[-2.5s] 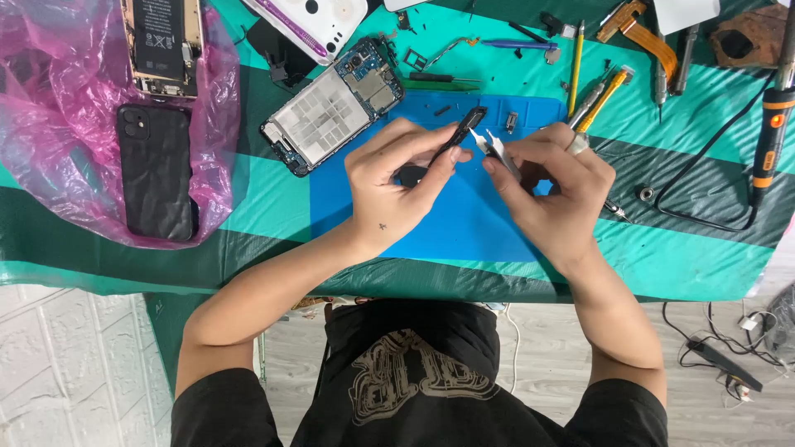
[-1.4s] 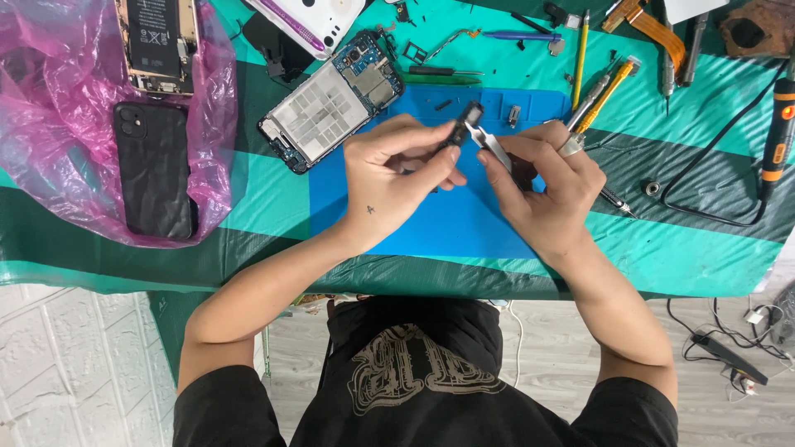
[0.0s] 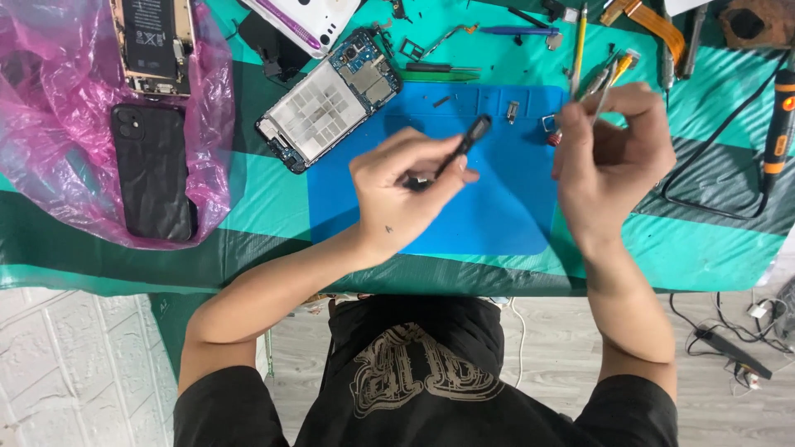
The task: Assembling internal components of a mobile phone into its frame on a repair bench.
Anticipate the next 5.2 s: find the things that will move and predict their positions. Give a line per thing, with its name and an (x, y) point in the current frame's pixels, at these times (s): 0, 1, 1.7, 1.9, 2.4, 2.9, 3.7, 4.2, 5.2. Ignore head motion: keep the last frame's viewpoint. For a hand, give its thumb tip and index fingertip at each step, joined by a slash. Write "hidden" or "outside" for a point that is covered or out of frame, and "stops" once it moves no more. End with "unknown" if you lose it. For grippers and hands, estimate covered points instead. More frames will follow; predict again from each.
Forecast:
metal tweezers: (596, 106) (555, 143) (543, 136) (530, 125) (521, 158) (520, 150) (504, 148) (496, 156) (501, 150)
left hand: (469, 162)/(460, 142) (471, 160)/(486, 145) (458, 150)/(475, 132) (449, 146)/(461, 121) (447, 140)/(457, 116) (453, 143)/(460, 121) (455, 141)/(468, 124) (453, 147)/(468, 138) (456, 153)/(464, 141)
right hand: (577, 102)/(591, 119) (506, 150)/(501, 146) (520, 149)/(500, 140) (544, 134)/(507, 120) (498, 147)/(501, 121) (506, 142)/(509, 119) (506, 143)/(509, 120) (532, 152)/(512, 138) (517, 123)/(514, 130)

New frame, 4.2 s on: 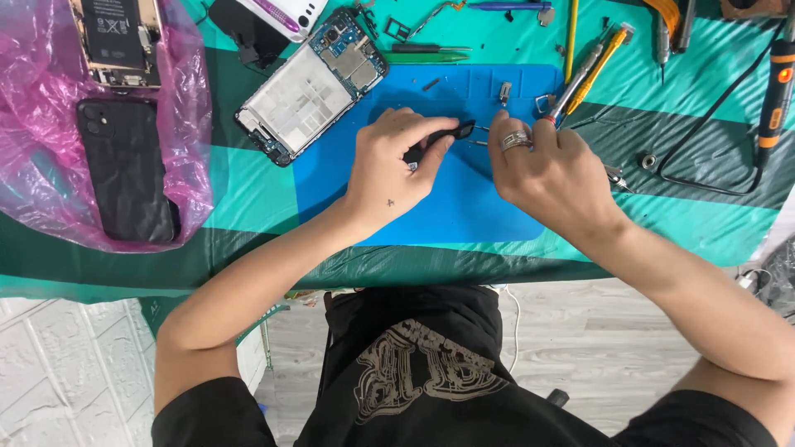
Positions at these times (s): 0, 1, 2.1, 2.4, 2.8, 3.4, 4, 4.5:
black phone speaker module: (447, 134) (450, 132) (448, 121) (454, 122) (461, 129) (457, 135) (444, 111) (440, 123)
metal tweezers: (489, 138) (494, 131) (505, 125) (511, 124) (509, 130) (512, 150) (510, 159) (528, 143)
tiny metal mesh piece: hidden hidden hidden hidden hidden (482, 147) (482, 156) (500, 139)
left hand: (445, 131)/(459, 120) (448, 137)/(455, 124) (437, 125)/(443, 109) (443, 126)/(453, 113) (445, 133)/(460, 117) (450, 143)/(458, 120) (431, 120)/(439, 104) (436, 116)/(440, 112)
right hand: (527, 131)/(505, 118) (510, 102)/(506, 109) (504, 128)/(503, 114) (503, 134)/(508, 103) (512, 140)/(511, 113) (514, 140)/(520, 128) (506, 154)/(516, 136) (525, 140)/(530, 119)

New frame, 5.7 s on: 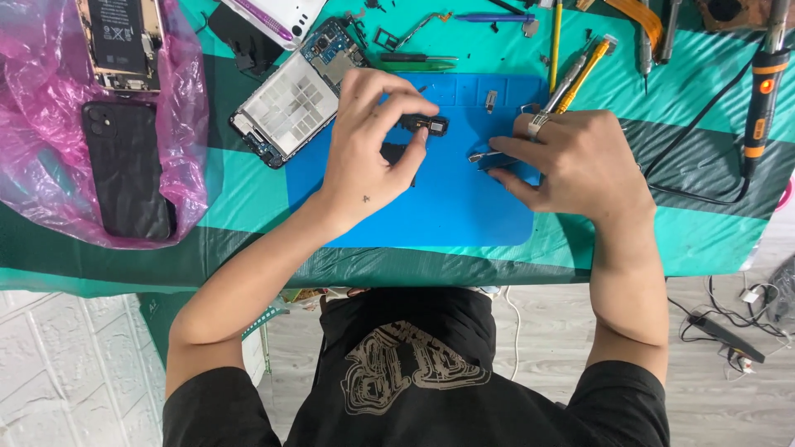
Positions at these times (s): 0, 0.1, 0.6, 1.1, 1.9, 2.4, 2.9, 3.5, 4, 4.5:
metal tweezers: (502, 156) (506, 158) (504, 155) (527, 142) (531, 151) (516, 160) (512, 161) (509, 153) (484, 163) (475, 160)
tiny metal mesh piece: (475, 156) (478, 158) (485, 159) (493, 148) (483, 152) (467, 160) (459, 159) (438, 151) (452, 153) (455, 157)
left hand: (426, 123)/(432, 114) (435, 130)/(438, 123) (449, 161)/(458, 166) (448, 149)/(453, 151) (465, 169)/(464, 137) (469, 173)/(460, 164) (460, 161)/(449, 170) (435, 149)/(445, 136) (454, 151)/(457, 150) (453, 147)/(459, 144)
right hand: (488, 165)/(496, 145) (487, 169)/(493, 144) (487, 164)/(500, 146) (507, 140)/(508, 120) (494, 159)/(492, 138) (484, 174)/(478, 133) (483, 174)/(478, 128) (495, 158)/(494, 135) (479, 164)/(473, 154) (471, 163)/(473, 148)

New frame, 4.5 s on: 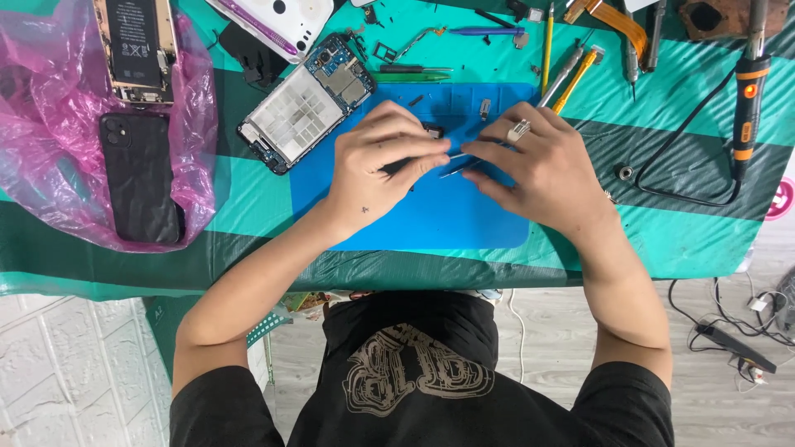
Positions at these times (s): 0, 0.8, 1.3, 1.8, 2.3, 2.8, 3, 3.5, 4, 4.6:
tiny metal mesh piece: (449, 159) (455, 164) (456, 160) (454, 177) (470, 165) (459, 169) (457, 168) (460, 167) (460, 171) (459, 187)
left hand: (447, 150)/(452, 146) (444, 171)/(461, 171) (441, 154)/(456, 164) (450, 171)/(449, 186) (427, 141)/(434, 151) (454, 164)/(460, 166) (451, 162)/(457, 169) (451, 162)/(461, 171) (456, 169)/(456, 177) (454, 183)/(450, 193)
right hand: (465, 166)/(468, 152) (458, 173)/(459, 171) (457, 167)/(460, 166) (459, 178)/(460, 179) (476, 168)/(468, 155) (461, 178)/(463, 164) (462, 178)/(462, 163) (464, 169)/(468, 164) (462, 175)/(468, 168) (463, 189)/(462, 183)

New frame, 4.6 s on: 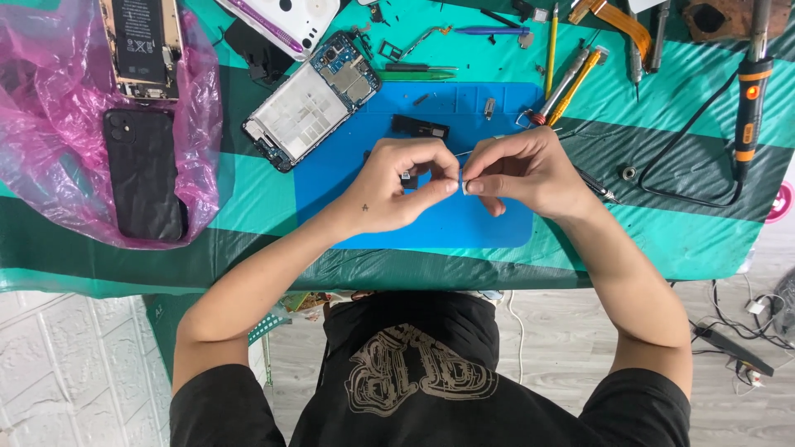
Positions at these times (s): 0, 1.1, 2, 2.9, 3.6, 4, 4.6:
tiny metal mesh piece: (463, 185) (468, 189) (452, 159) hidden hidden (371, 116) (396, 107)
left hand: (458, 181)/(455, 191) (454, 160)/(455, 172) (451, 156)/(451, 163) (259, 23)/(282, 24) (337, 73)/(311, 118) (374, 118)/(395, 101) (403, 118)/(410, 102)
right hand: (467, 187)/(467, 181) (469, 192)/(470, 183) (457, 163)/(454, 155) (572, 71)/(568, 73) (571, 63)/(567, 66) (580, 101)/(548, 93) (535, 79)/(555, 62)

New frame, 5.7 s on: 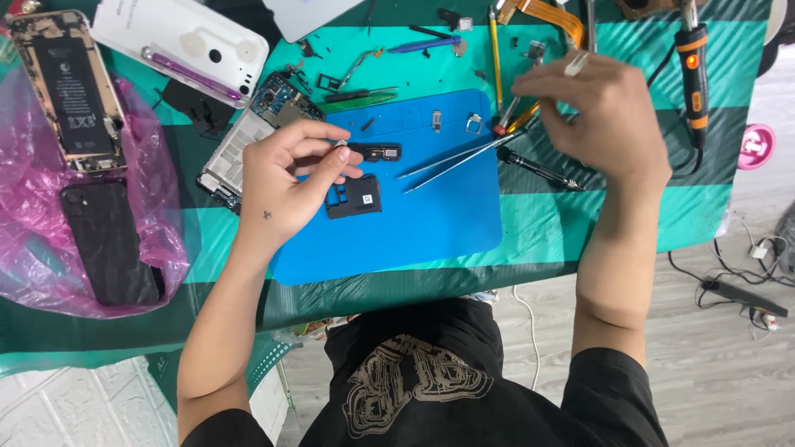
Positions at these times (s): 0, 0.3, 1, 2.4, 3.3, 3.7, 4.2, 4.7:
tiny metal mesh piece: (340, 143) (324, 129) (251, 96) (294, 105) (300, 120) (305, 121) (310, 124) (316, 126)
silver precision screwdriver: (591, 25) (591, 25) (591, 25) (591, 25) (588, 73) (554, 70) (414, 156) (463, 127)
orange flex ribbon cable: (551, 15) (551, 15) (551, 15) (551, 15) (551, 15) (509, 39) (491, 71) (491, 71)
left hand: (349, 150)/(349, 139) (334, 137)/(330, 121) (259, 103)/(249, 97) (299, 117)/(291, 112) (310, 124)/(303, 118) (345, 153)/(361, 145) (364, 168)/(364, 150) (318, 136)/(332, 138)
right hand: (545, 90)/(515, 91) (530, 82)/(507, 80) (524, 100)/(511, 100) (574, 128)/(570, 122) (581, 106)/(599, 109) (575, 98)/(584, 94) (444, 180)/(449, 162) (483, 152)/(491, 133)

